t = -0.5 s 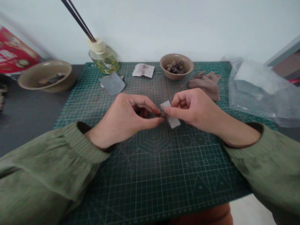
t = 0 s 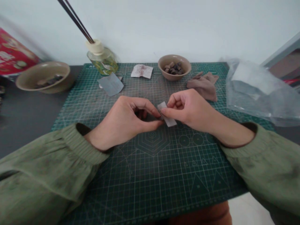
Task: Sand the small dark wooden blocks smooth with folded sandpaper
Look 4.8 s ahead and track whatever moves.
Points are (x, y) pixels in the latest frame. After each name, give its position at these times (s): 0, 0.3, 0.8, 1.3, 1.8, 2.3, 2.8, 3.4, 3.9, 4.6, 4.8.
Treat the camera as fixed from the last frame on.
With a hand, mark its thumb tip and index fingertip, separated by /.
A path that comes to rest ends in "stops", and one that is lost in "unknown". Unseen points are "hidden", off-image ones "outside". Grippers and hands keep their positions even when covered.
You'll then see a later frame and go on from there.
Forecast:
folded gray sandpaper strip: (167, 114) (168, 119) (178, 98) (178, 98) (178, 97) (172, 111) (175, 104) (172, 114) (169, 118) (168, 121) (169, 121)
small dark wooden block: (161, 118) (161, 116) (162, 113) (163, 109) (170, 106) (161, 119) (161, 124) (156, 118) (160, 120) stops
right hand: (155, 117)/(170, 117) (154, 119)/(172, 118) (164, 90)/(182, 99) (164, 90)/(182, 98) (164, 91)/(183, 99) (158, 108)/(176, 112) (160, 99)/(177, 106) (156, 113)/(175, 115) (158, 118)/(172, 119) (161, 122)/(172, 122) (163, 121)/(172, 121)

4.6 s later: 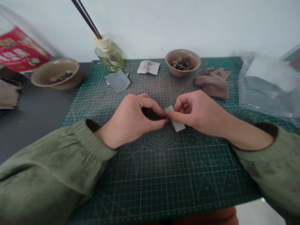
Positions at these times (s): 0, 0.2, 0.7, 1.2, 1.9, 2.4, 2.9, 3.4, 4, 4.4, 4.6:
folded gray sandpaper strip: (175, 119) (176, 119) (177, 119) (177, 121) (175, 118) (175, 119) (176, 118) (174, 119) (175, 111) (176, 107) (176, 107)
left hand: (166, 120)/(166, 120) (167, 121)/(167, 120) (167, 121)/(167, 120) (166, 121)/(168, 118) (165, 121)/(165, 119) (165, 122)/(165, 120) (165, 122)/(164, 120) (167, 123)/(164, 120) (168, 116)/(167, 112) stops
right hand: (168, 120)/(179, 120) (169, 119)/(179, 119) (170, 119)/(180, 119) (171, 119)/(181, 120) (172, 119)/(179, 119) (172, 119)/(179, 120) (172, 117)/(180, 118) (169, 119)/(178, 119) (170, 107)/(175, 105) (177, 101)/(175, 104) (176, 106)/(175, 107)

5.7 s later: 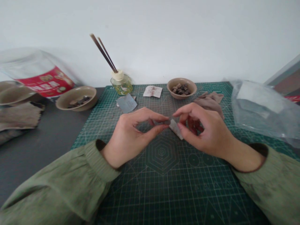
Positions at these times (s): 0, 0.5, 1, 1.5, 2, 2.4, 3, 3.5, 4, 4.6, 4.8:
folded gray sandpaper strip: (176, 129) (177, 129) (180, 123) (179, 129) (176, 132) (176, 132) (177, 133) (177, 135) stops
small dark wooden block: (167, 122) (168, 126) (172, 131) (168, 133) (169, 133) (169, 132) (169, 133) stops
left hand: (168, 128)/(169, 123) (166, 130)/(170, 126) (170, 136)/(172, 133) (168, 135)/(168, 133) stops
right hand: (180, 126)/(176, 119) (177, 125)/(178, 122) (176, 124)/(175, 121) (173, 129)/(177, 129) (170, 132)/(175, 131) (170, 130)/(176, 133) (171, 131)/(176, 135) (172, 133)/(176, 136) stops

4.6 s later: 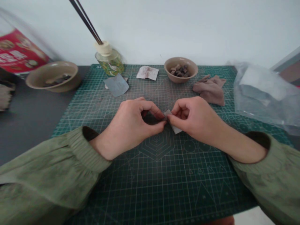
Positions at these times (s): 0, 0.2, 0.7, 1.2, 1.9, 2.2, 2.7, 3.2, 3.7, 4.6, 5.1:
folded gray sandpaper strip: (173, 122) (173, 123) (173, 123) (173, 123) (178, 108) (179, 106) (179, 107) (177, 109) (176, 111) (173, 121) (172, 122)
small dark wooden block: (165, 119) (165, 121) (165, 121) (165, 120) (164, 125) (163, 126) (161, 127) (162, 121) (161, 113) (163, 120) (162, 120)
left hand: (162, 122)/(163, 120) (161, 123)/(162, 120) (161, 123)/(163, 120) (161, 123)/(163, 120) (168, 130)/(168, 120) (160, 132)/(176, 123) (168, 136)/(167, 128) (166, 126)/(165, 124) (163, 118)/(167, 112) (162, 122)/(161, 120) (162, 122)/(160, 120)
right hand: (167, 118)/(172, 122) (168, 118)/(173, 123) (168, 119)/(173, 122) (167, 118)/(173, 122) (164, 102)/(179, 109) (165, 99)/(182, 107) (169, 103)/(182, 108) (170, 105)/(180, 109) (170, 106)/(178, 111) (162, 120)/(174, 121) (164, 119)/(173, 122)

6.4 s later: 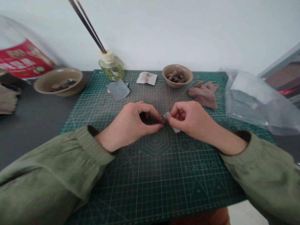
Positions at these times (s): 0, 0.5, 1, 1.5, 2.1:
folded gray sandpaper strip: (172, 122) (175, 116) stops
left hand: (162, 125)/(161, 122) (167, 134)/(166, 122) (165, 130)/(176, 125) (162, 127)/(164, 123) (162, 122)/(165, 120)
right hand: (167, 120)/(175, 122) (168, 112)/(177, 116) (164, 109)/(177, 115) (164, 109)/(178, 116) (165, 111)/(178, 116)

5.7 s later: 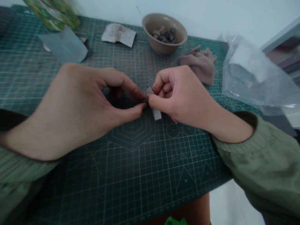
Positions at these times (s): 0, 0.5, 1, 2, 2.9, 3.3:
folded gray sandpaper strip: (153, 104) (154, 107) (155, 106) (155, 105) (156, 108) (167, 86)
small dark wooden block: (145, 100) (145, 103) (146, 102) (147, 101) (145, 103) (152, 109)
left hand: (143, 106)/(140, 97) (141, 105)/(143, 101) (143, 104)/(142, 99) (145, 105)/(140, 98) (143, 106)/(141, 98) (151, 115)/(156, 105)
right hand: (150, 100)/(159, 102) (150, 102)/(156, 102) (151, 102)/(158, 101) (150, 101)/(158, 100) (152, 104)/(161, 103) (154, 82)/(172, 82)

